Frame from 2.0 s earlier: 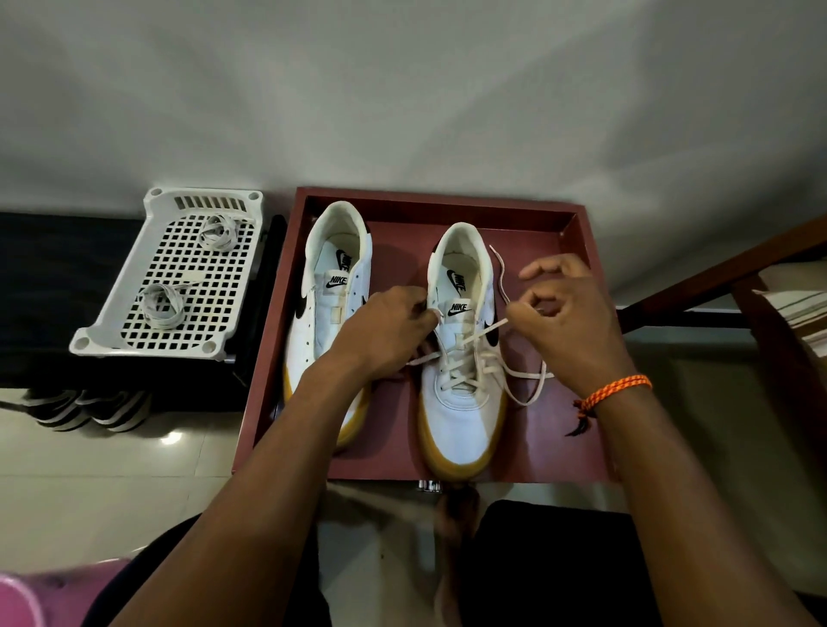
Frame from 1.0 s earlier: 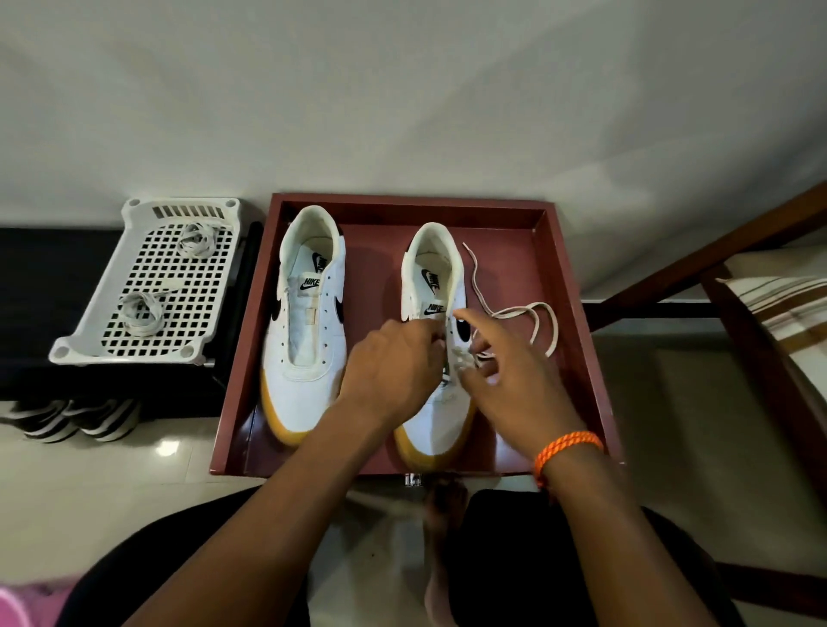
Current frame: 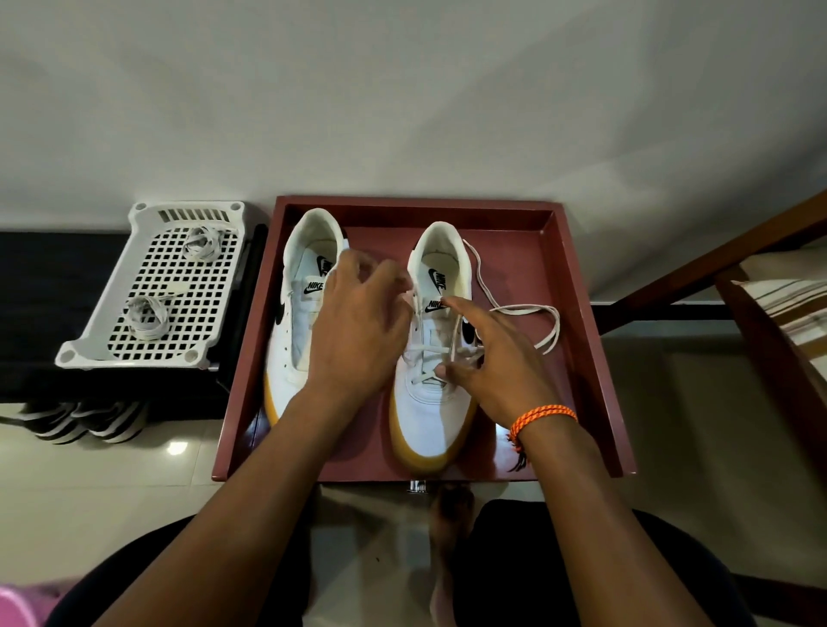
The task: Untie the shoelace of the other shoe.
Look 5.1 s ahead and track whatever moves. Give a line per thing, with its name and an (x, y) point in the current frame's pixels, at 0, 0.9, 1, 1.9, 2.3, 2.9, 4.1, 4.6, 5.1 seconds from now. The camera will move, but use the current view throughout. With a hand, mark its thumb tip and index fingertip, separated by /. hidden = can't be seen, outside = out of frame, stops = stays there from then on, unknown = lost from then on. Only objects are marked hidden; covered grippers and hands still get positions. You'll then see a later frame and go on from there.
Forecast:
white shoelace: (446, 346) (462, 348) (459, 344) (447, 348) (450, 340) (452, 350) (430, 357) (433, 370) (433, 370)
left hand: (406, 297)/(409, 291) (443, 348)/(453, 340) (443, 335)/(452, 331) (407, 293)/(426, 289) (425, 293)/(432, 310) (436, 307)/(436, 295) (389, 303)/(395, 315) (444, 329)/(403, 313) (419, 330)/(407, 314)
right hand: (440, 368)/(447, 294) (438, 366)/(446, 293) (440, 369)/(449, 294) (442, 370)/(448, 298) (439, 370)/(449, 296) (441, 369)/(449, 297) (440, 369)/(446, 298) (445, 344)/(446, 294) (461, 342)/(442, 296)

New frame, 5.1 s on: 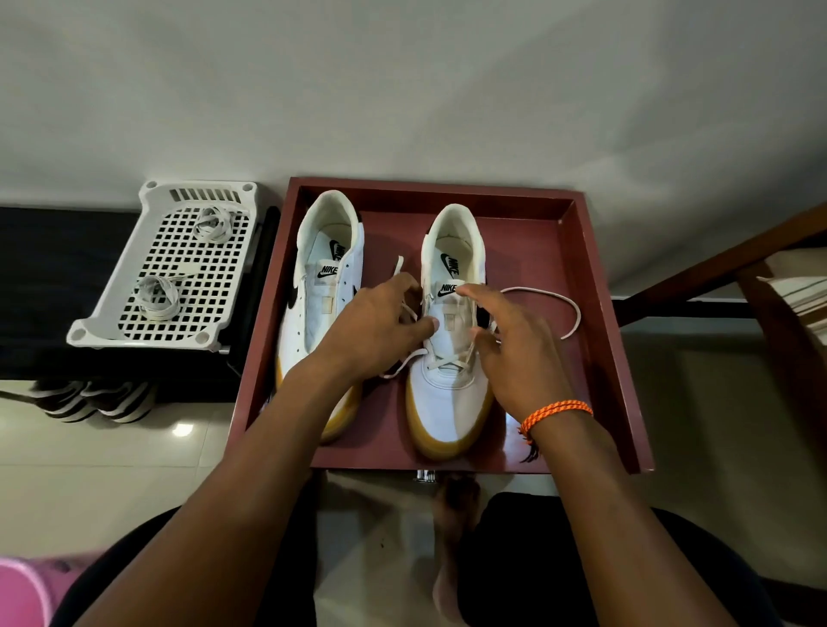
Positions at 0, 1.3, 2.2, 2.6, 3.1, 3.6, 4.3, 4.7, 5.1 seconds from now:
white shoelace: (446, 359) (441, 346) (457, 342) (440, 348) (443, 346) (460, 346) (434, 349) (451, 348) (455, 343)
right hand: (477, 332)/(459, 284) (448, 341)/(443, 349) (482, 321)/(471, 330) (448, 346)/(444, 356) (452, 338)/(438, 334) (491, 319)/(484, 328) (443, 345)/(431, 348) (479, 322)/(464, 331) (475, 319)/(469, 332)

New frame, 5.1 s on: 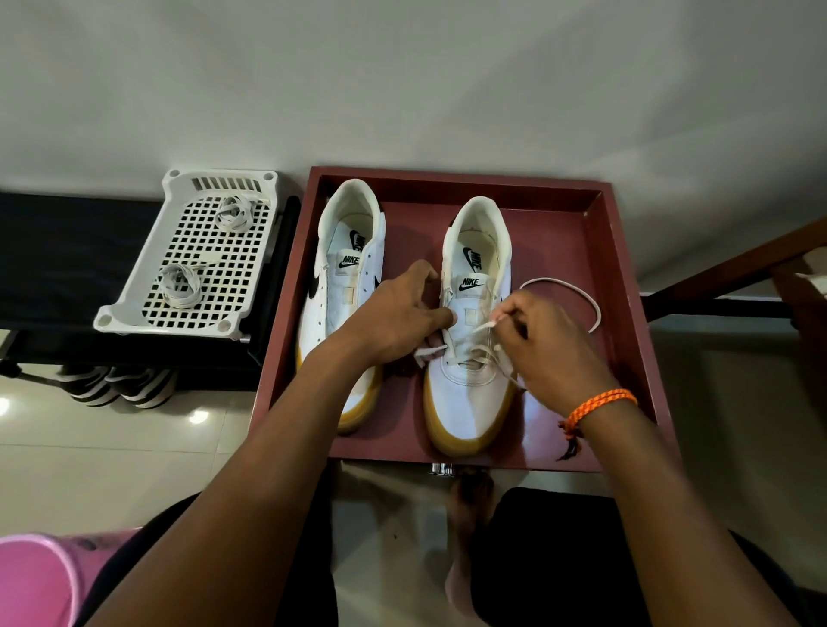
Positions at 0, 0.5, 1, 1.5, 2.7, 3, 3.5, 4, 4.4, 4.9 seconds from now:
white shoelace: (478, 336) (468, 340) (469, 340) (471, 338) (547, 337) (542, 335) (502, 333) (492, 337) (507, 292) (487, 302)
left hand: (450, 314)/(440, 291) (452, 312)/(440, 289) (450, 313)/(441, 291) (450, 313)/(441, 290) (446, 314)/(441, 288) (445, 313)/(443, 287) (453, 285)/(437, 273) (478, 332)/(474, 333) (407, 236)/(412, 238) (507, 290)/(519, 281)
right hand: (499, 312)/(493, 325) (472, 337)/(471, 348) (465, 339)/(460, 343) (468, 337)/(463, 349) (719, 237)/(692, 231) (671, 253)/(658, 237) (511, 327)/(496, 304) (484, 348)/(494, 345) (574, 334)/(578, 348) (527, 271)/(510, 273)

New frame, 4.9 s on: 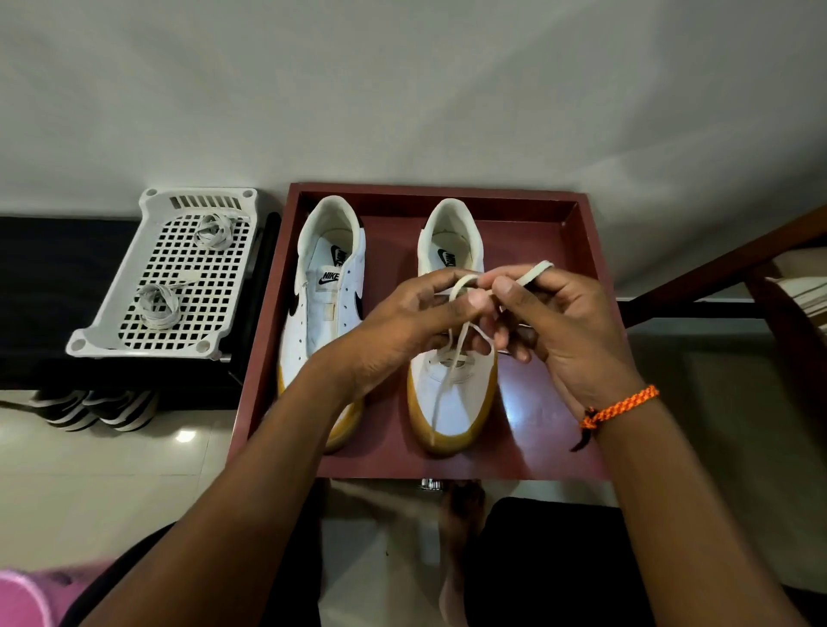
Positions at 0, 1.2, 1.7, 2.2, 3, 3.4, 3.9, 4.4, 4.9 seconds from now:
white shoelace: (465, 317) (466, 340) (466, 342) (448, 344) (438, 341) (464, 346) (468, 345) (457, 339) (459, 339)
left hand: (484, 304)/(496, 295) (461, 338)/(465, 350) (460, 341)/(459, 352) (423, 299)/(411, 324) (407, 280)/(416, 275) (451, 338)/(454, 343) (460, 343)/(467, 346) (453, 325)/(463, 326) (456, 320)/(464, 318)
right hand: (503, 285)/(486, 287) (452, 360)/(460, 287) (470, 351)/(462, 305) (461, 357)/(471, 312) (464, 352)/(468, 309) (458, 340)/(469, 307) (462, 340)/(470, 308) (464, 347)/(469, 309) (464, 348)/(470, 307)

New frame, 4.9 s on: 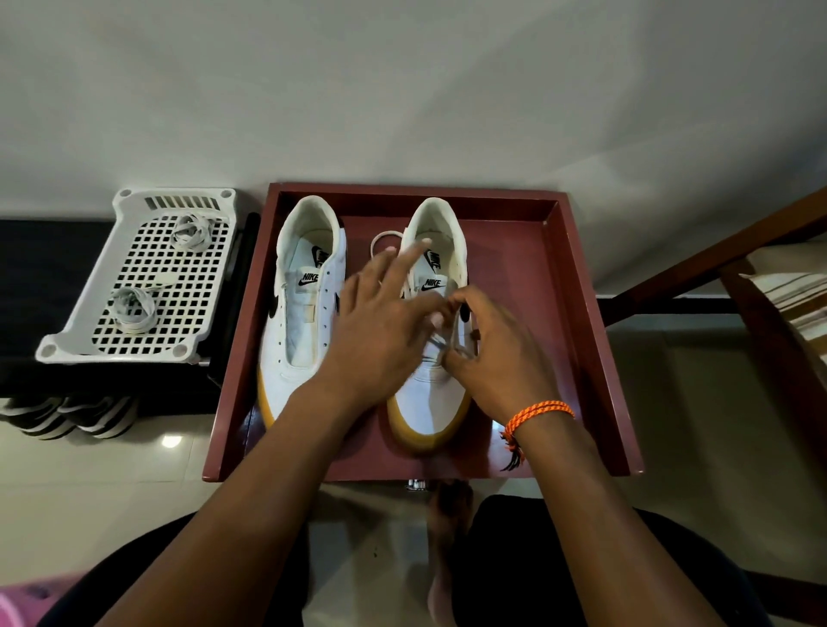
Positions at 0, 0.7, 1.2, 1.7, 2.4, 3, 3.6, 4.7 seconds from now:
white shoelace: (439, 339) (441, 339) (439, 341) (418, 320) (392, 342) (428, 296) (485, 354) (423, 352)
left hand: (435, 320)/(444, 317) (437, 338)/(442, 340) (439, 336)/(441, 345) (392, 260)/(411, 286) (391, 296)/(392, 310) (395, 296)/(393, 307) (393, 299)/(380, 275) (408, 306)/(399, 298)
right hand: (445, 348)/(449, 307) (439, 342)/(448, 310) (438, 341)/(446, 310) (446, 353)/(451, 313) (446, 354)/(447, 314) (475, 286)/(471, 299) (609, 247)/(587, 249) (435, 345)/(426, 341)

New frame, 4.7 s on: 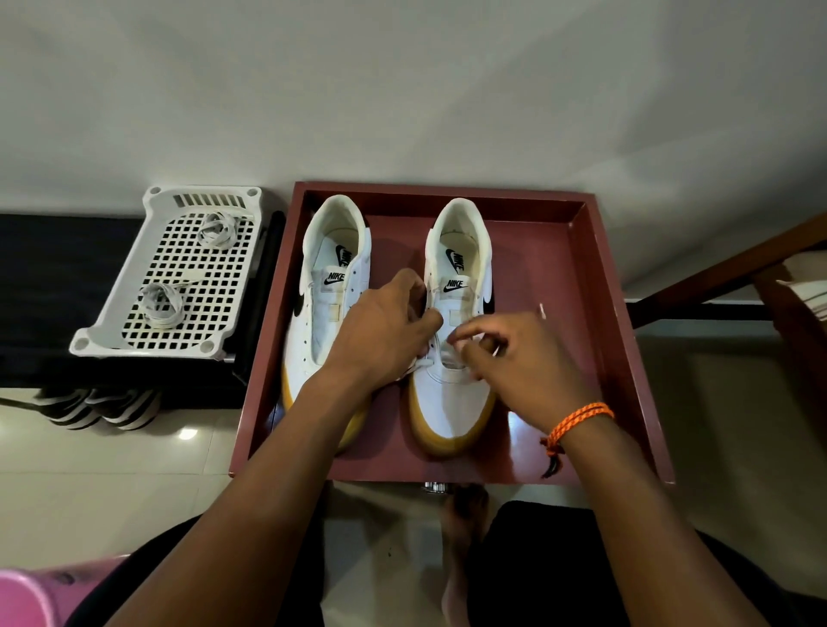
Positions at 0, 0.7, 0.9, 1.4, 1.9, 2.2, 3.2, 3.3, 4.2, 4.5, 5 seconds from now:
white shoelace: (450, 354) (493, 373) (473, 365) (448, 367) (479, 361) (456, 362) (473, 343) (472, 349) (483, 347) (477, 347) (473, 345)
right hand: (462, 348)/(453, 343) (435, 376)/(487, 374) (468, 350)/(507, 367) (451, 359)/(446, 364) (504, 333)/(506, 332) (467, 358)/(462, 369) (469, 354)/(458, 342) (464, 354)/(459, 354) (519, 317)/(503, 316) (469, 356)/(466, 358) (464, 353)/(461, 341)

